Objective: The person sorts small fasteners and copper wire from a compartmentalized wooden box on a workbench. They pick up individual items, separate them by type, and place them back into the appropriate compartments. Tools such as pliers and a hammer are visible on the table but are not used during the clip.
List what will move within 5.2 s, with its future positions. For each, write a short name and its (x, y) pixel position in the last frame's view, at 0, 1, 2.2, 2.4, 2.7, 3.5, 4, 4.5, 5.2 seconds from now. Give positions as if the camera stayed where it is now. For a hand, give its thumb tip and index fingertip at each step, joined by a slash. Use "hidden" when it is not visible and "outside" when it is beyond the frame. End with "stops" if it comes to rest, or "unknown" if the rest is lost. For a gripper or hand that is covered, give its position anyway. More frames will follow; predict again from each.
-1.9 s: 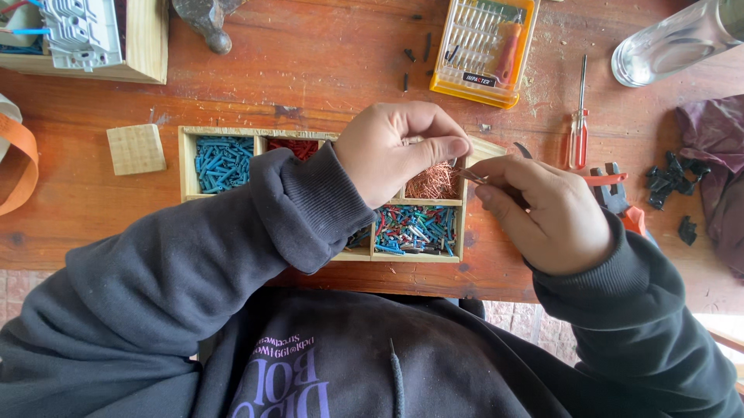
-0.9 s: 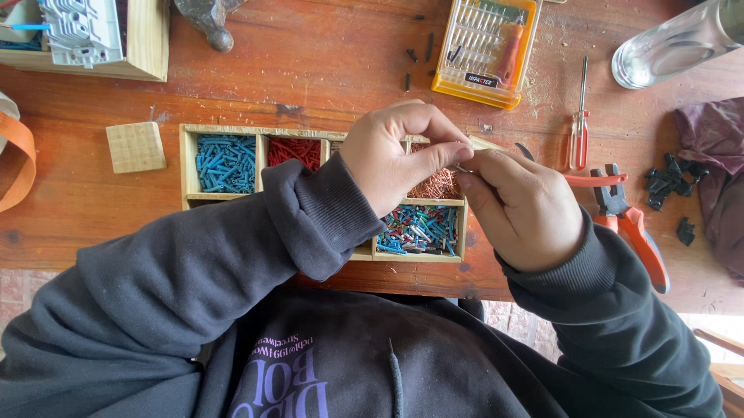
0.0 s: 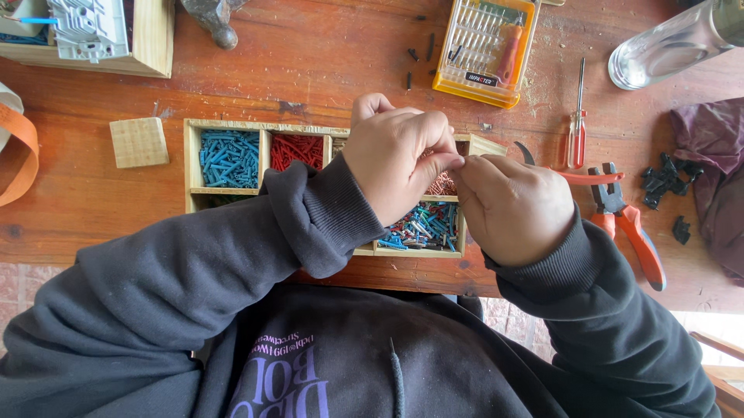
short piece of stranded copper wire: (458, 164) (451, 166) (446, 156) (436, 148) (434, 139) (465, 169) (463, 173) (469, 176) (473, 174)
left hand: (461, 154)/(441, 160) (452, 143)/(432, 154) (445, 144)/(437, 146) (442, 134)/(437, 143) (439, 141)/(436, 137) (461, 164)/(460, 167) (452, 161)/(455, 172) (462, 153)/(457, 177) (470, 175)/(464, 175)
right hand: (456, 173)/(472, 189) (463, 181)/(463, 182) (463, 177)/(467, 167) (470, 180)/(447, 160) (470, 179)/(460, 165) (499, 175)/(473, 165) (503, 178)/(472, 170) (501, 184)/(475, 177) (506, 182)/(481, 177)

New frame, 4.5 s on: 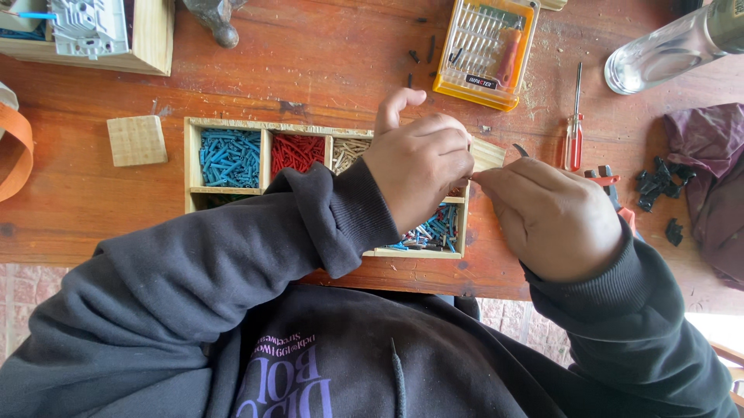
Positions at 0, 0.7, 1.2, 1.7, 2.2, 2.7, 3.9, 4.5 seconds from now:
short piece of stranded copper wire: (470, 176) (473, 175) (471, 174) (469, 173) (463, 170) (465, 163) (452, 164) (462, 165)
left hand: (463, 154)/(458, 178) (470, 176)/(464, 176) (461, 151)/(459, 171) (462, 144)/(465, 143) (468, 148)/(453, 153) (465, 155)/(444, 154) (450, 138)/(429, 142) (459, 137)/(438, 144)
right hand: (501, 185)/(476, 177) (506, 183)/(481, 178) (495, 192)/(491, 191) (482, 182)/(469, 162) (470, 175)/(460, 163) (471, 168)/(477, 186) (466, 178)/(467, 179) (471, 173)/(468, 155)

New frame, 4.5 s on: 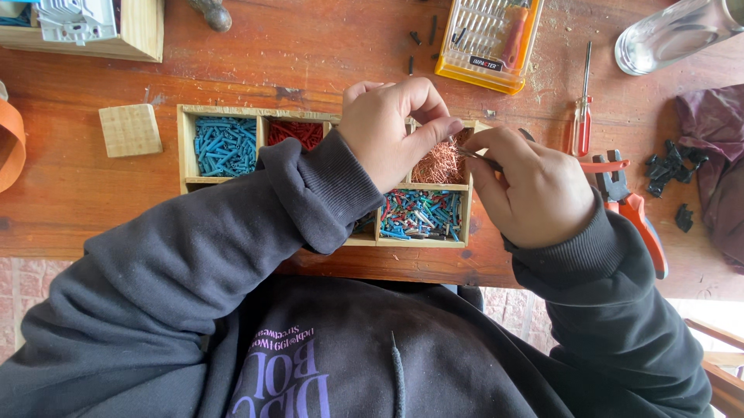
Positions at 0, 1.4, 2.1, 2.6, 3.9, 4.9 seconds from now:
short piece of stranded copper wire: (466, 151) (469, 147) (471, 151) (473, 148) (470, 134) (461, 156)
left hand: (463, 122)/(441, 129) (452, 126)/(442, 134) (450, 138)/(442, 143) (457, 144)/(448, 147) (456, 137)/(461, 134) (455, 151)/(451, 150)
right hand: (476, 159)/(472, 141) (459, 152)/(466, 140) (457, 153)/(459, 149) (465, 151)/(463, 148) (487, 140)/(479, 129) (478, 166)/(471, 158)

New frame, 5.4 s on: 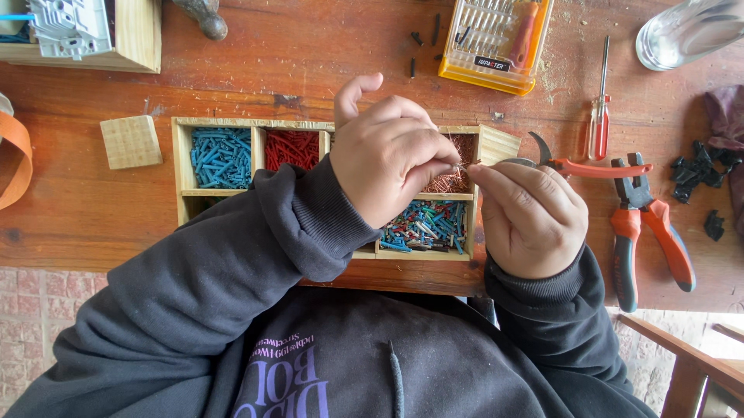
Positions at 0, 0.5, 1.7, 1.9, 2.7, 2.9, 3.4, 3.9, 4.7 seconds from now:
short piece of stranded copper wire: (463, 167) (465, 171) (465, 166) (469, 168) (467, 173) (468, 176) (474, 177) (479, 179) (481, 183)
left hand: (457, 156)/(450, 161) (450, 148)/(448, 168) (467, 158)/(462, 160) (462, 149)/(464, 158) (455, 151)/(450, 171) (470, 160)/(458, 169) (460, 157)/(454, 178) (481, 178)/(471, 184) (471, 173)/(477, 186)
right hand: (491, 174)/(476, 166) (493, 171)/(470, 170) (493, 177)/(473, 163) (490, 174)/(474, 165) (479, 177)/(481, 191) (472, 181)/(476, 184) (511, 189)/(505, 200) (522, 196)/(518, 180) (523, 203)/(488, 185)

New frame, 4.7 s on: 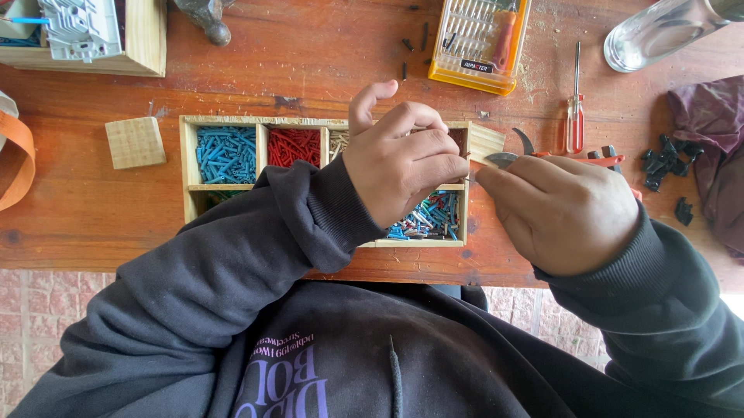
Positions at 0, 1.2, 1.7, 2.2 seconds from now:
left hand: (462, 159)/(467, 171) (458, 156)/(452, 167) (436, 140)/(445, 159) (450, 133)/(450, 136)
right hand: (509, 186)/(477, 172) (484, 165)/(484, 184) (534, 189)/(515, 176) (476, 172)/(470, 161)

